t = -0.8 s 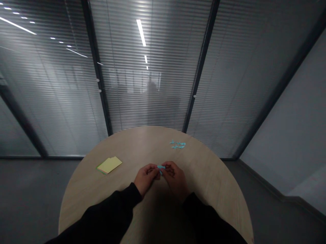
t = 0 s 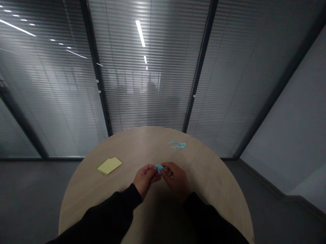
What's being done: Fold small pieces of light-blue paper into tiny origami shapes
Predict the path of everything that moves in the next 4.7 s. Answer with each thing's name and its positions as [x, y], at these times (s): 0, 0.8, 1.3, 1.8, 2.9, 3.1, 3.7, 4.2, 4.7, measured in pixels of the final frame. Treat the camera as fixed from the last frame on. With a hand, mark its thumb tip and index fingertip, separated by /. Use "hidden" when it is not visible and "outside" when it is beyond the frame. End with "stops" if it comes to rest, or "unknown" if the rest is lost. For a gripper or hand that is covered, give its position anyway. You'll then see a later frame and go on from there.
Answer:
right hand: [161, 170]/[160, 166] [162, 171]/[158, 172] [163, 173]/[158, 174] [163, 173]/[158, 174] [160, 171]/[160, 171] [160, 171]/[160, 170] [159, 171]/[159, 173] stops

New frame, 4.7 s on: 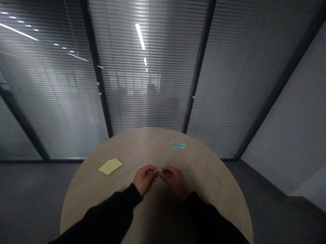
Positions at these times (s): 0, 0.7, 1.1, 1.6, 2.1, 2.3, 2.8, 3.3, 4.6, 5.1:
right hand: [159, 172]/[159, 174] [162, 171]/[160, 169] [162, 171]/[159, 170] [163, 169]/[162, 168] [163, 168]/[162, 167] [163, 167]/[164, 167] [163, 168]/[166, 165] [162, 171]/[166, 177] [164, 170]/[161, 177] [162, 171]/[161, 171]

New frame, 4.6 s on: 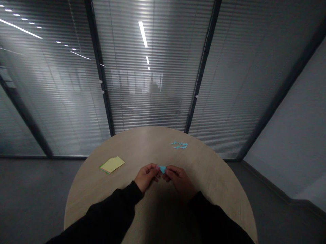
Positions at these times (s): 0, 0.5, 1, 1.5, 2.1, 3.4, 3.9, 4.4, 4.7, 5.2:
right hand: [166, 170]/[163, 176] [165, 170]/[163, 171] stops

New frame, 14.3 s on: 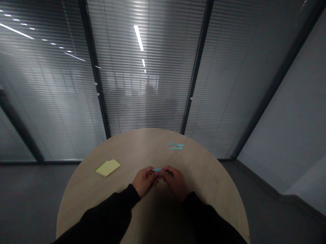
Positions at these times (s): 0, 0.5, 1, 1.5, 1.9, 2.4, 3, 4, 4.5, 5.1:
left hand: [161, 172]/[159, 176] [157, 168]/[156, 172] [158, 171]/[157, 171] [157, 171]/[155, 169] [156, 169]/[159, 168] [153, 167]/[163, 166] [160, 174]/[163, 168] [158, 172]/[162, 169] [160, 174]/[164, 168] [157, 169]/[160, 169]

